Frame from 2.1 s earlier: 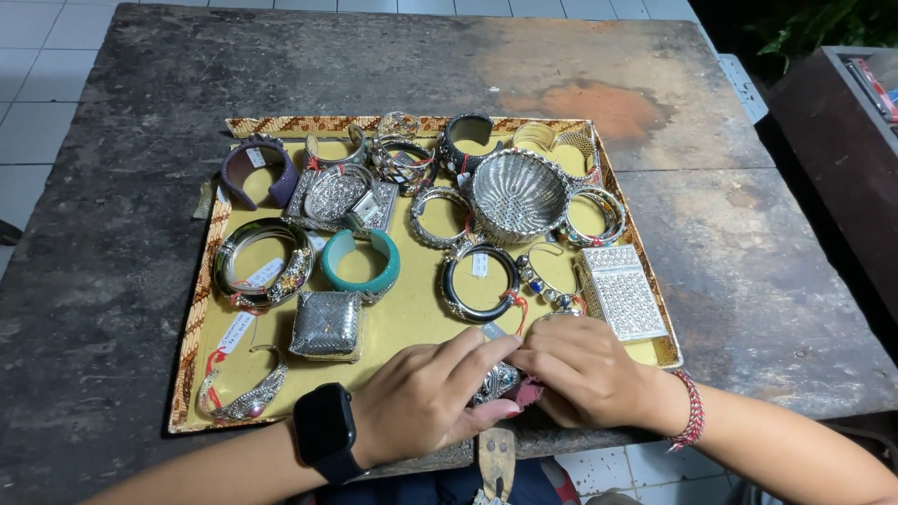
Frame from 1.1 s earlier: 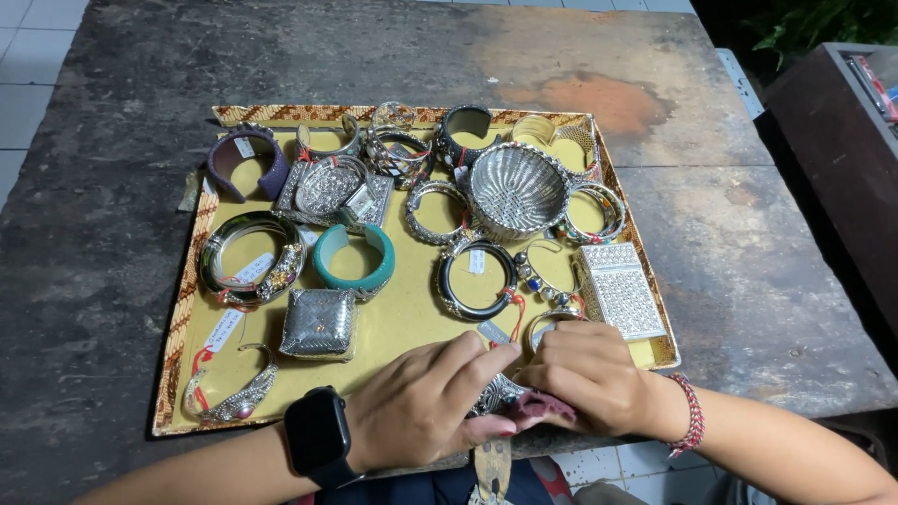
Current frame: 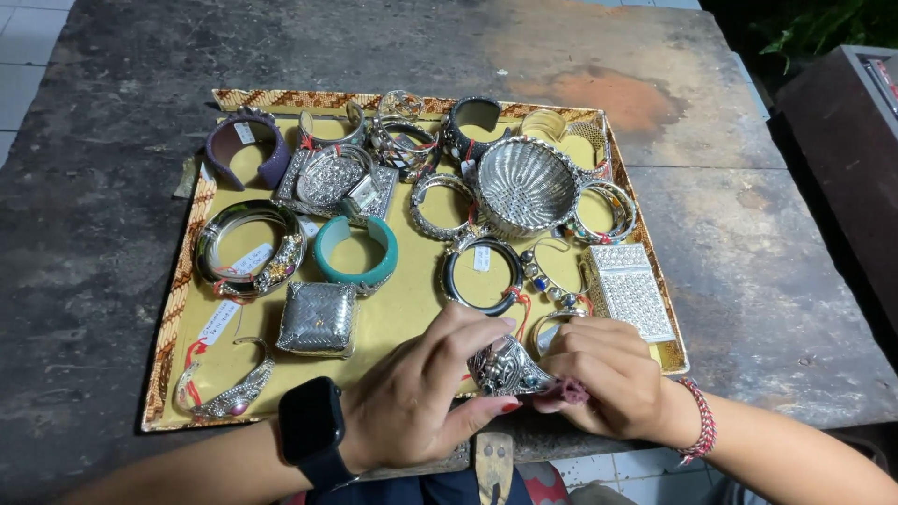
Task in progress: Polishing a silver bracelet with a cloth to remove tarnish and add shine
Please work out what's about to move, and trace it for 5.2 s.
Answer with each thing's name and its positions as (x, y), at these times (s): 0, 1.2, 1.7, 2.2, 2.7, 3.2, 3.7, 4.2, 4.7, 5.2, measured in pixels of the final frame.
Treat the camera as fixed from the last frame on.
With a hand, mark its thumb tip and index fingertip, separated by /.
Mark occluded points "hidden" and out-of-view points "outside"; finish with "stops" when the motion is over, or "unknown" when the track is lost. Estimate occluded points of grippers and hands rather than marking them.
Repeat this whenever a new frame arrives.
ornate silver bracelet: (505, 369) (463, 322) (483, 310) (485, 319) (481, 300) (475, 330) (474, 364) (464, 374) (472, 367) (483, 369)
maroon polishing cloth: (568, 391) (513, 319) (533, 310) (537, 314) (553, 275) (515, 314) (509, 347) (522, 373) (520, 368) (536, 370)
left hand: (511, 403)/(506, 326) (474, 334)/(478, 293) (489, 338)/(481, 295) (495, 356)/(484, 308) (487, 327)/(484, 290) (503, 363)/(505, 313) (506, 396)/(520, 340) (505, 398)/(526, 367) (503, 396)/(524, 374) (486, 397)/(493, 390)
right hand: (546, 401)/(549, 378) (488, 324)/(526, 332) (514, 302)/(529, 304) (517, 306)/(545, 318) (564, 243)/(531, 251) (508, 324)/(508, 310) (511, 356)/(547, 359) (525, 376)/(547, 378) (531, 363)/(547, 363) (540, 369)/(550, 375)

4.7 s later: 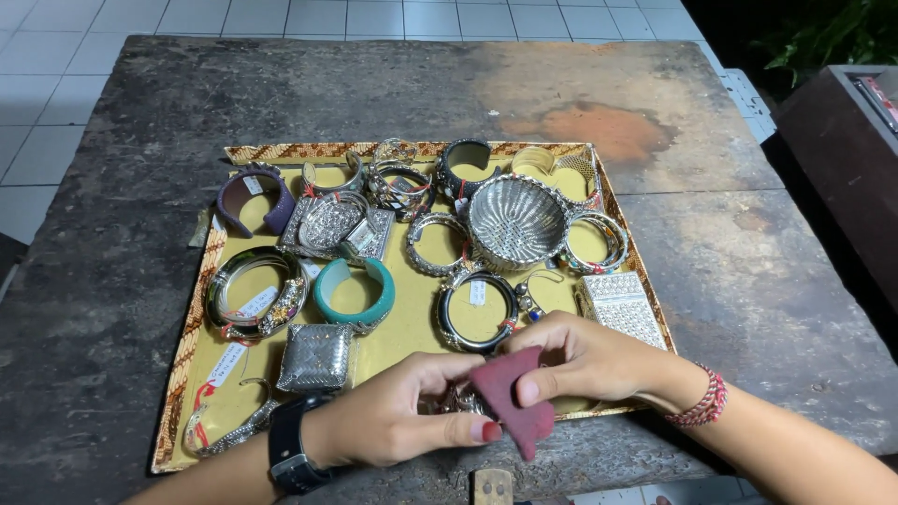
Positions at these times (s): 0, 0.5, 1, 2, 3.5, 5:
ornate silver bracelet: (466, 400) (477, 402) (472, 395) (464, 402) (463, 354) (457, 377)
maroon polishing cloth: (515, 400) (530, 401) (520, 393) (510, 396) (511, 349) (497, 377)
left hand: (494, 429)/(517, 405) (477, 430)/(486, 423) (478, 413)/(498, 417) (497, 440)/(529, 386) (471, 379)/(486, 384) (474, 389)/(512, 381)
right hand: (523, 395)/(543, 394) (533, 401)/(546, 406) (523, 387)/(535, 397) (513, 396)/(534, 405) (509, 344)/(508, 370) (491, 389)/(521, 390)

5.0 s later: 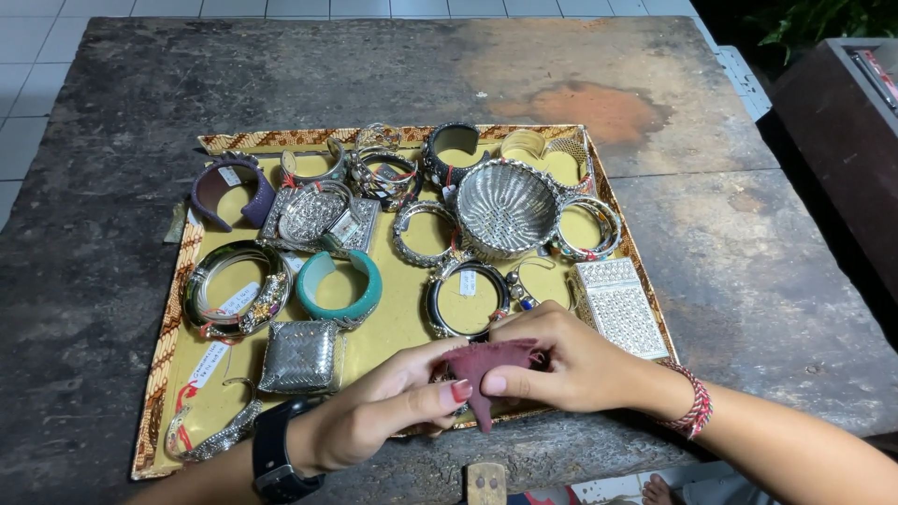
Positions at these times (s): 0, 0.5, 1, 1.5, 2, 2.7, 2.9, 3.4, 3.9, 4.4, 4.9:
ornate silver bracelet: (446, 375) (449, 387) (466, 346) (461, 346) (484, 352) (477, 352) (479, 361) (467, 366) (461, 364) (458, 401) (447, 393)
maroon polishing cloth: (488, 373) (501, 389) (509, 356) (496, 354) (492, 382) (505, 372) (519, 383) (510, 375) (500, 388) (501, 431) (496, 433)
left hand: (463, 388)/(504, 377) (481, 403)/(482, 407) (455, 354)/(498, 354) (455, 350)/(474, 369) (469, 368)/(468, 407) (454, 354)/(476, 370) (464, 359)/(442, 390) (454, 357)/(461, 395) (473, 377)/(502, 375) (481, 427)/(459, 435) (465, 402)/(426, 418)
right hand: (482, 386)/(513, 385) (483, 403)/(526, 390) (500, 359)/(499, 371) (494, 365)/(492, 368) (476, 381)/(521, 365) (482, 383)/(504, 359) (490, 393)/(514, 372) (506, 380)/(490, 359) (488, 402)/(520, 385) (498, 450)/(509, 428) (501, 444)/(483, 421)

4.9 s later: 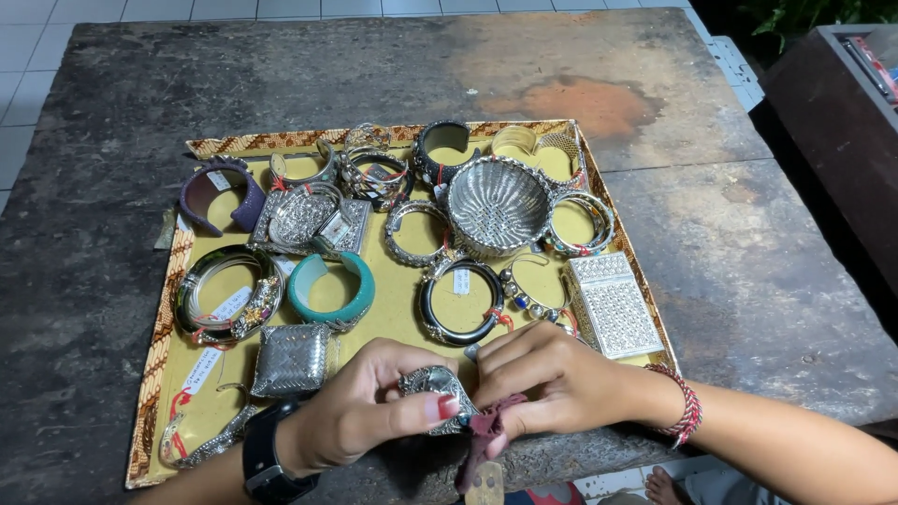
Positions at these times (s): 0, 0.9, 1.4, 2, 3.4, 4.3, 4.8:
ornate silver bracelet: (438, 396) (452, 450) (452, 415) (450, 367) (456, 361) (470, 351) (474, 354)
maroon polishing cloth: (487, 435) (511, 455) (498, 403) (501, 362) (490, 349) (505, 311) (512, 319)
left hand: (455, 404)/(417, 421) (490, 492)/(438, 459) (498, 434)/(475, 410) (471, 385)/(459, 357) (472, 376)/(460, 365) stops
right hand: (491, 446)/(474, 423) (515, 469)/(512, 432) (494, 409)/(520, 383) (495, 354)/(503, 360) (486, 343)/(474, 298) (504, 295)/(496, 311) (502, 296)/(509, 317)

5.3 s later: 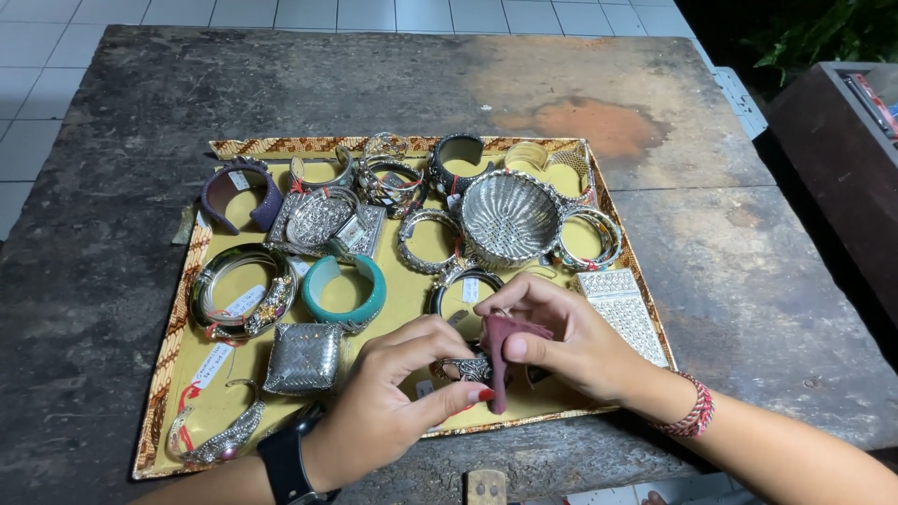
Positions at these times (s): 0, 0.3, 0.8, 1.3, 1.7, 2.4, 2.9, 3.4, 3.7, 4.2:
ornate silver bracelet: (473, 365) (484, 367) (474, 363) (476, 359) (466, 326) (453, 333) (456, 322) (458, 333) (460, 344) (462, 346)
maroon polishing cloth: (505, 351) (520, 333) (511, 342) (519, 329) (499, 331) (493, 334) (498, 336) (501, 342) stops
left hand: (484, 389)/(474, 371) (493, 401)/(475, 380) (485, 390)/(474, 367) (482, 393)/(471, 372) (456, 355)/(465, 326) (438, 315)/(470, 326) (439, 323)/(454, 299) (447, 323)/(472, 316) (461, 334)/(487, 314) (463, 342)/(483, 316)
right hand: (509, 346)/(486, 315) (514, 314)/(500, 329) (513, 329)/(485, 309) (514, 312)/(483, 315) (503, 310)/(488, 306) (499, 318)/(499, 329) (499, 314)/(484, 297) (500, 318)/(491, 321) (494, 325)/(516, 337) (494, 333)/(513, 337)

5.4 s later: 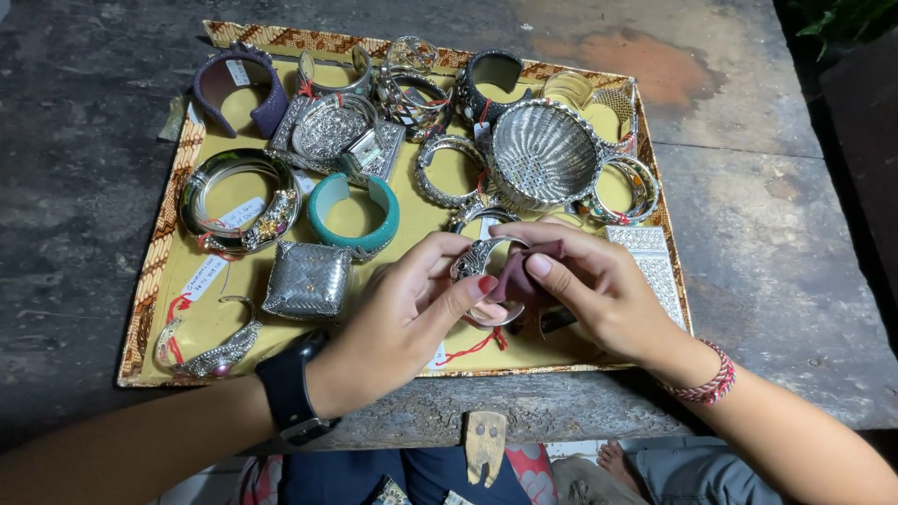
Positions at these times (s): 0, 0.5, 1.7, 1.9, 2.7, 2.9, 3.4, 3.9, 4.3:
ornate silver bracelet: (487, 272) (493, 298) (493, 294) (492, 294) (492, 285) (491, 281) (495, 287) (489, 306) (487, 315)
maroon polishing cloth: (528, 278) (535, 291) (534, 284) (535, 285) (536, 287) (535, 284) (541, 296) (527, 303) (523, 311)
left hand: (481, 285)/(485, 255) (503, 323)/(510, 277) (501, 320)/(508, 272) (498, 322)/(507, 274) (494, 313)/(497, 258) (489, 305)/(496, 254) (491, 316)/(498, 265) (506, 337)/(511, 288) (507, 348)/(511, 285)
right hand: (533, 260)/(499, 236) (533, 272)/(556, 289) (533, 265)/(541, 283) (537, 268)/(542, 284) (542, 263)/(535, 295) (538, 262)/(529, 287) (547, 267)/(547, 301) (522, 288)/(540, 310) (510, 324)/(538, 312)

